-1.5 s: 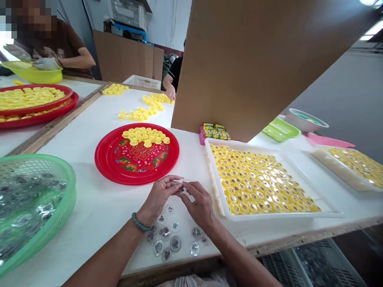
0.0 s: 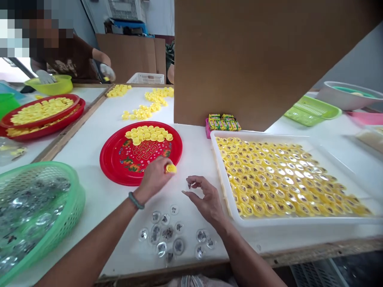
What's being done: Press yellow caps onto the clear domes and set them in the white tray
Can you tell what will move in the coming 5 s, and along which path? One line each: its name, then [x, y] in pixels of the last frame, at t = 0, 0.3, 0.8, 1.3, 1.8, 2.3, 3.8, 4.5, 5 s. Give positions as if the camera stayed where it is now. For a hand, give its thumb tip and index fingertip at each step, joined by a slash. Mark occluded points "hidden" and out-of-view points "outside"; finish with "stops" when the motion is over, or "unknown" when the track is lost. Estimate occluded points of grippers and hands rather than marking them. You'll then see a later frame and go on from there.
yellow plastic cap: [171, 169] [176, 195] [173, 195] [175, 193] [175, 193] [232, 159] hidden hidden hidden
clear printed dome: [191, 185] [187, 192] [181, 191] [182, 189] [181, 189] [230, 159] hidden hidden hidden
clear printed dome: hidden hidden hidden hidden hidden hidden [184, 203] [176, 187] [176, 184]
left hand: [173, 171]/[172, 166] [181, 195]/[184, 190] [174, 194]/[179, 184] [175, 192]/[180, 186] [175, 190]/[179, 186] [177, 189]/[178, 184] [183, 203]/[184, 198] [171, 185]/[176, 182] [176, 188]/[177, 179]
right hand: [186, 192]/[188, 181] [188, 198]/[184, 189] [183, 193]/[178, 192] [184, 192]/[180, 186] [181, 193]/[183, 190] [229, 162]/[229, 156] [184, 210]/[183, 201] [184, 192]/[175, 191] [180, 187]/[178, 181]

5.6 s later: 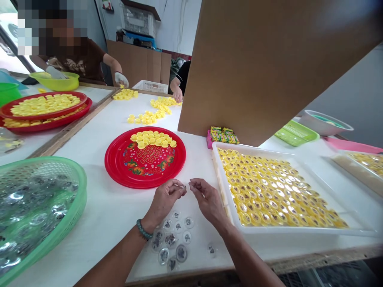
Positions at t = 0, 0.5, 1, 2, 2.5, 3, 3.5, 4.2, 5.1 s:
yellow plastic cap: [141, 145] [141, 145] [141, 145] [182, 192] [183, 197] [182, 197] [185, 201] [232, 169] hidden
clear printed dome: [191, 187] [192, 186] [189, 187] [195, 195] [190, 197] [185, 198] [187, 200] [233, 170] hidden
left hand: [185, 190]/[183, 187] [187, 191]/[186, 190] [174, 173]/[175, 170] [185, 193]/[183, 193] [177, 189]/[180, 189] [181, 195]/[183, 196] [185, 197]/[183, 198] [187, 193]/[183, 190] [184, 198]/[183, 195]
right hand: [193, 187]/[190, 183] [193, 188]/[187, 184] [185, 188]/[183, 180] [193, 199]/[193, 190] [188, 201]/[186, 194] [185, 200]/[182, 199] [184, 203]/[184, 203] [230, 172]/[230, 166] [193, 230]/[184, 226]

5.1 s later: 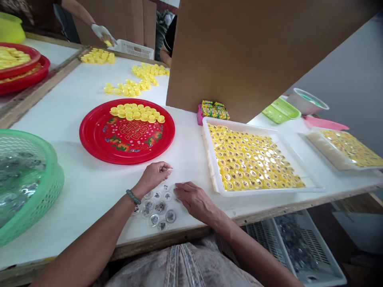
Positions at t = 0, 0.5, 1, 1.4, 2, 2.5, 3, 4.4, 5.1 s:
yellow plastic cap: [161, 119] [161, 119] [161, 119] [161, 119] hidden hidden [172, 167] [171, 176] [229, 134]
clear printed dome: hidden [178, 174] [173, 171] [175, 165] [181, 165] [180, 165] [186, 174] [172, 174] [231, 134]
left hand: [173, 171]/[172, 169] [178, 170]/[180, 172] [175, 170]/[176, 171] [174, 161]/[176, 163] [166, 118]/[164, 114] [162, 122]/[162, 120] [173, 166]/[176, 165] [177, 168]/[174, 163] unknown
right hand: [181, 198]/[173, 196] [181, 172]/[180, 171] [178, 172]/[176, 158] [174, 167]/[171, 160] [179, 167]/[179, 159] [178, 167]/[176, 160] [184, 177]/[182, 168] [176, 174]/[173, 173] [229, 137]/[226, 132]

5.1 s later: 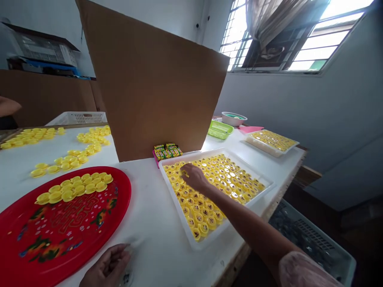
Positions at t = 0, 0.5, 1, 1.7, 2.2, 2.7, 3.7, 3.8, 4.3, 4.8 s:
clear printed dome: hidden hidden hidden [123, 264] [127, 249] [120, 255] [135, 234] [135, 235] stops
right hand: [183, 176]/[179, 172] [190, 170]/[185, 164] [189, 172]/[183, 163] [131, 265]/[122, 270] [128, 244]/[130, 249] [121, 260]/[114, 254] [135, 243]/[132, 233] [134, 243]/[132, 234] [130, 247]/[131, 237] [132, 247]/[131, 235]

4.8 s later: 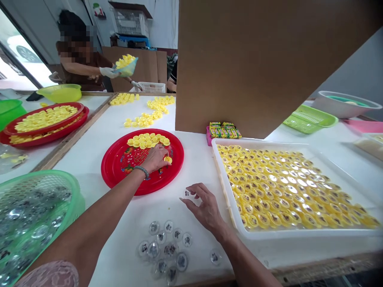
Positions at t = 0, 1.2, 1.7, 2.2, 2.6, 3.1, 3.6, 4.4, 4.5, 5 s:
yellow plastic cap: hidden [177, 204] [178, 204] [180, 204] [179, 205] [249, 151] [246, 148] hidden hidden hidden
clear printed dome: [187, 193] [184, 203] [181, 203] [182, 203] [181, 204] [251, 151] [247, 147] hidden hidden hidden
yellow plastic cap: [168, 160] [159, 155] stops
left hand: [170, 162]/[168, 157] [176, 207]/[179, 201] [175, 202]/[180, 200] [182, 201]/[179, 202] [182, 202]/[178, 203] [176, 200]/[176, 198] [177, 198]/[175, 196] [166, 197]/[167, 197] [164, 195]/[166, 196] [152, 188]/[154, 190]
right hand: [185, 199]/[186, 191] [184, 208]/[183, 202] [182, 205]/[181, 205] [183, 205]/[183, 206] [182, 206]/[183, 205] [246, 154]/[246, 148] [250, 148]/[248, 143] [176, 216]/[173, 220] [176, 218]/[174, 221] [159, 176]/[158, 177]

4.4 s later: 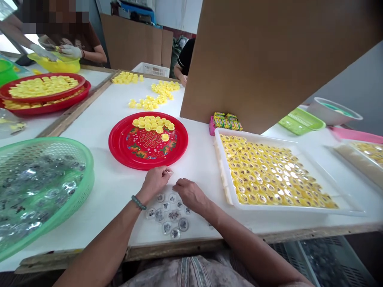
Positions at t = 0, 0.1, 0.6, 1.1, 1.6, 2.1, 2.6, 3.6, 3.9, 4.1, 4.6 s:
yellow plastic cap: [165, 137] [165, 137] [165, 137] [164, 137] [178, 175] stops
clear printed dome: hidden hidden hidden hidden hidden hidden [188, 184] [187, 178] stops
left hand: [172, 173]/[173, 174] [172, 172]/[173, 173] [160, 164]/[162, 167] [161, 165]/[162, 169] [155, 164]/[154, 167] [167, 167]/[168, 169] [187, 180]/[190, 180] [187, 178]/[185, 176] [188, 182]/[187, 182] [185, 179]/[184, 176] [174, 173]/[175, 169]
right hand: [180, 191]/[177, 194] [180, 193]/[178, 195] [168, 154]/[166, 156] [162, 138]/[164, 136] [178, 177]/[178, 172] [173, 204]/[172, 204] [192, 184]/[188, 184] [192, 180]/[192, 174] [191, 178]/[187, 176] [190, 177]/[187, 173] [186, 181]/[184, 173]

